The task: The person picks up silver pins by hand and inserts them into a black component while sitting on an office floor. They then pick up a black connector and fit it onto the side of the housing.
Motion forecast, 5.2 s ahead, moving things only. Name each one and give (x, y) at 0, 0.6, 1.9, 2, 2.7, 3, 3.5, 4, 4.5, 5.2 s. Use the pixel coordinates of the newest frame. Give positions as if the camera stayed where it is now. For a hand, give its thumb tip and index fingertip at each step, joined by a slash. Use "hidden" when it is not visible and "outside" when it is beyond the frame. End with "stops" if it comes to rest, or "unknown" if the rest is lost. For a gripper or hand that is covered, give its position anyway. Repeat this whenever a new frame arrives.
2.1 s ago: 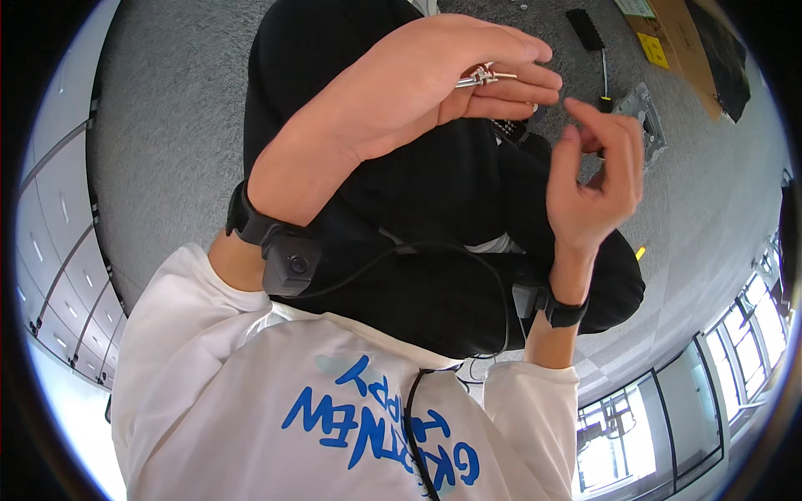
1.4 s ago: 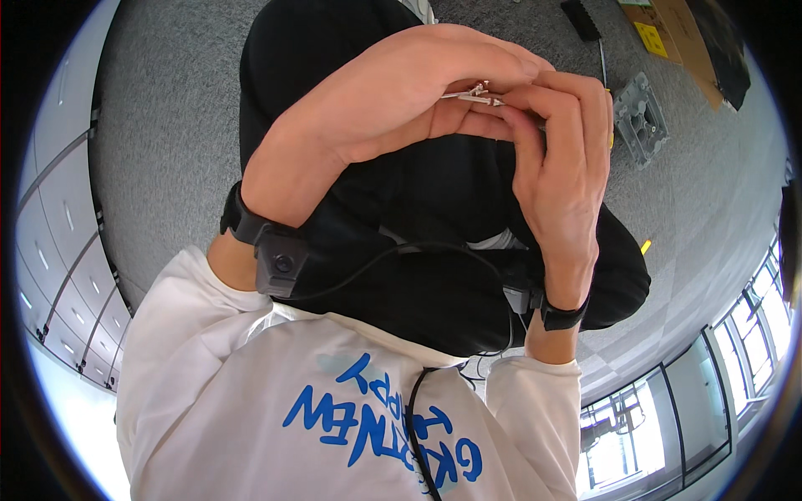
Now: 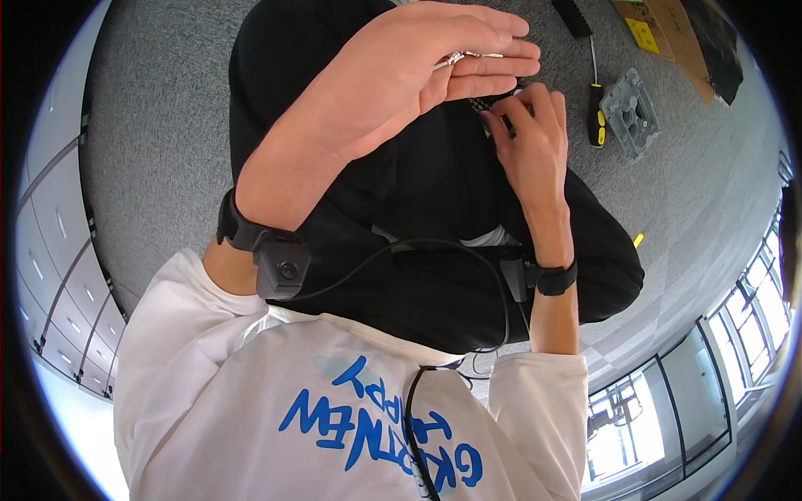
bunch of silver pins: (461, 56) (458, 103) (494, 69) (494, 68) hidden hidden hidden hidden hidden hidden
left hand: (485, 31)/(517, 33) (503, 71)/(526, 74) (486, 56)/(527, 48) (485, 58)/(527, 48) (476, 107)/(519, 52) (487, 119)/(511, 32) (482, 85)/(500, 6) (493, 78)/(519, 14) (490, 80)/(522, 16) (493, 75)/(521, 17)
right hand: (498, 114)/(504, 112) (491, 112)/(496, 103) (501, 120)/(499, 113) (501, 119)/(499, 112) (491, 127)/(492, 107) (512, 120)/(513, 112) (524, 116)/(524, 113) (512, 121)/(511, 116) (504, 119)/(505, 112) (505, 124)/(489, 107)

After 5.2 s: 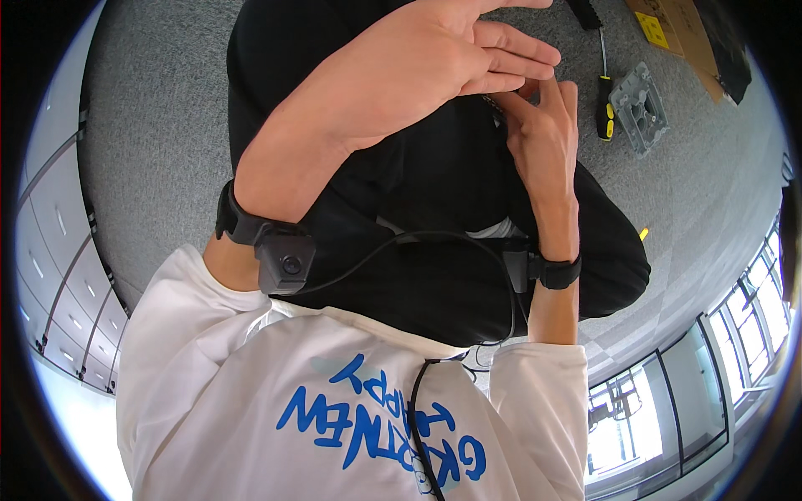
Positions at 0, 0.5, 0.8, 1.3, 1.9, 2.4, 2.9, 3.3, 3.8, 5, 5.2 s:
left hand: (507, 63)/(535, 5) (509, 65)/(547, 10) (510, 66)/(548, 11) (514, 68)/(548, 12) (518, 65)/(546, 9) (518, 62)/(546, 6) (502, 77)/(548, 5) (482, 111)/(561, 1) (501, 91)/outside (502, 68)/(554, 7) (507, 60)/(555, 14)
right hand: (514, 115)/(498, 97) (515, 110)/(489, 91) (515, 104)/(487, 90) (510, 101)/(484, 86) (508, 104)/(485, 91) (516, 105)/(503, 94) (576, 110)/(571, 99) (501, 111)/(505, 93) (552, 107)/(566, 101) (525, 105)/(522, 92) (517, 108)/(528, 69)

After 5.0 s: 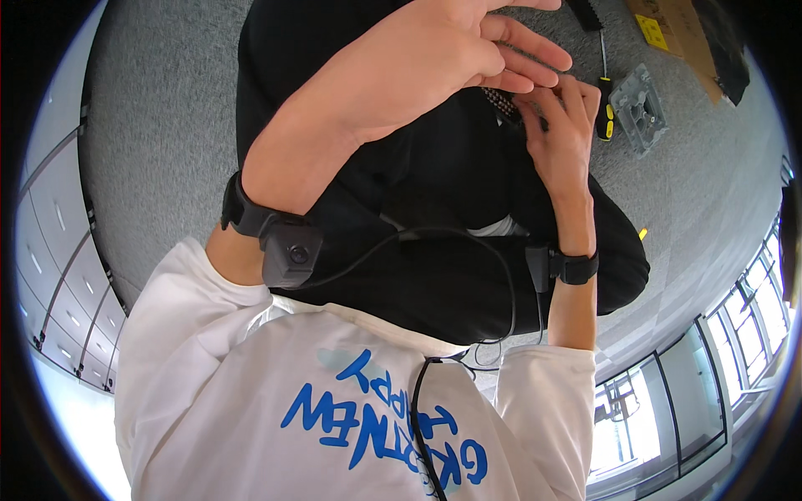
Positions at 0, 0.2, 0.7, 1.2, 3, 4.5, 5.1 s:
black housing with two round metal terminals: (504, 103) (504, 103) (512, 96) (549, 77) (580, 138) hidden hidden
black perforated connector block: (585, 14) (585, 14) (585, 14) (585, 14) (677, 222) (562, 479) hidden
left hand: (506, 67)/(556, 9) (510, 59)/(556, 15) (507, 61)/(544, 19) (509, 55)/(537, 20) (538, 66)/(540, 39) unknown
right hand: (526, 104)/(523, 91) (518, 107)/(529, 69) (497, 118)/(517, 54) (513, 96)/(558, 46) (685, 212)/(679, 152) (578, 489)/(590, 461) unknown

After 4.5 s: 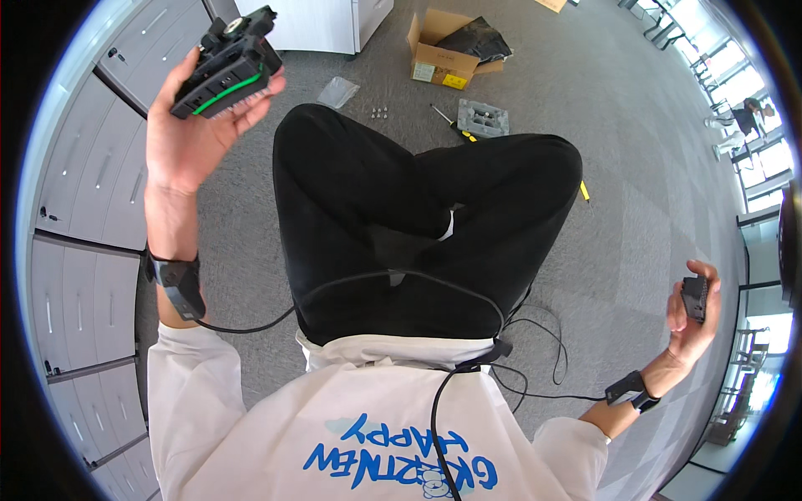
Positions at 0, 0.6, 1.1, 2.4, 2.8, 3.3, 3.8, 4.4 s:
black housing with two round metal terminals: (229, 65) hidden hidden (403, 80) (413, 95) (413, 92) (412, 81) (419, 88)
black perforated connector block: (694, 298) hidden hidden (403, 65) (407, 76) (412, 78) (411, 76) (416, 83)

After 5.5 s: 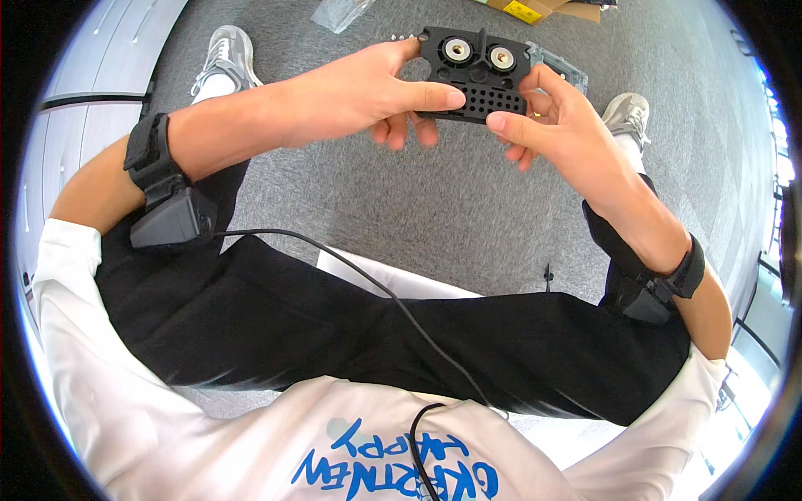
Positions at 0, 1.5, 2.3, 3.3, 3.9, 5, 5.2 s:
black housing with two round metal terminals: (474, 75) (500, 40) (491, 57) (495, 51) (501, 42) (428, 138) (425, 146)
black perforated connector block: (482, 103) (496, 56) (492, 65) (496, 68) (499, 67) (426, 152) (423, 159)
left hand: (470, 101)/(448, 76) (495, 52)/(469, 32) (481, 33)/(449, 77) (487, 46)/(463, 62) (484, 54)/(459, 36) (414, 152)/(411, 152) (407, 160)/(406, 162)
right hand: (486, 118)/(501, 100) (533, 56)/(533, 80) (528, 60)/(526, 96) (518, 74)/(521, 87) (521, 73)/(526, 78) (445, 153)/(451, 151) (441, 164)/(446, 162)

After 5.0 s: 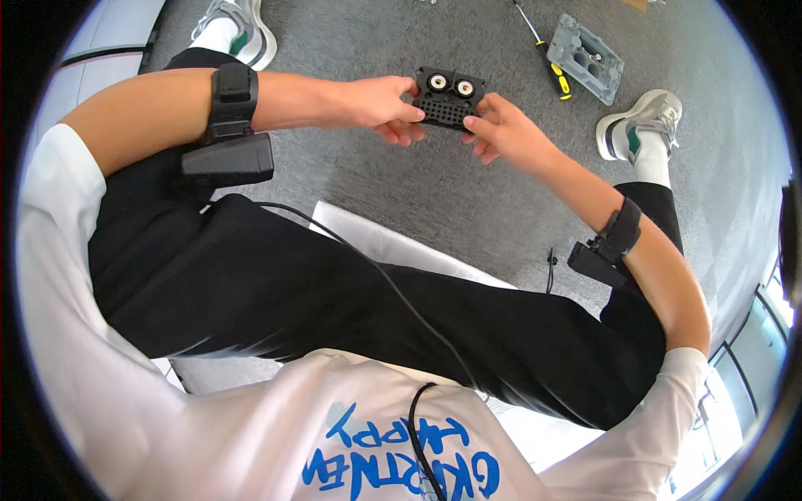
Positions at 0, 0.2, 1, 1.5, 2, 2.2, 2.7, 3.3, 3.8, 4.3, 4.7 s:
black housing with two round metal terminals: (447, 99) (443, 107) (432, 103) (439, 100) (440, 103) (439, 105) (442, 105) (439, 105) (435, 107) (473, 78) (627, 77)
black perforated connector block: (444, 114) (440, 120) (427, 116) (433, 113) (435, 117) (433, 117) (437, 117) (431, 118) (428, 120) (461, 96) (596, 119)
left hand: (430, 112)/(427, 111) (422, 119)/(421, 121) (396, 118)/(409, 101) (404, 117)/(414, 107) (402, 116)/(416, 109) (399, 119)/(416, 109) (419, 121)/(416, 106) (410, 119)/(410, 103) (407, 126)/(402, 113) (443, 106)/(448, 79) (568, 119)/(560, 44)
right hand: (465, 117)/(471, 116) (459, 128)/(464, 126) (453, 135)/(467, 121) (448, 133)/(462, 113) (451, 136)/(466, 118) (451, 136)/(467, 118) (446, 138)/(467, 123) (437, 137)/(443, 138) (435, 129)/(444, 129) (479, 105)/(497, 94) (626, 148)/(646, 86)

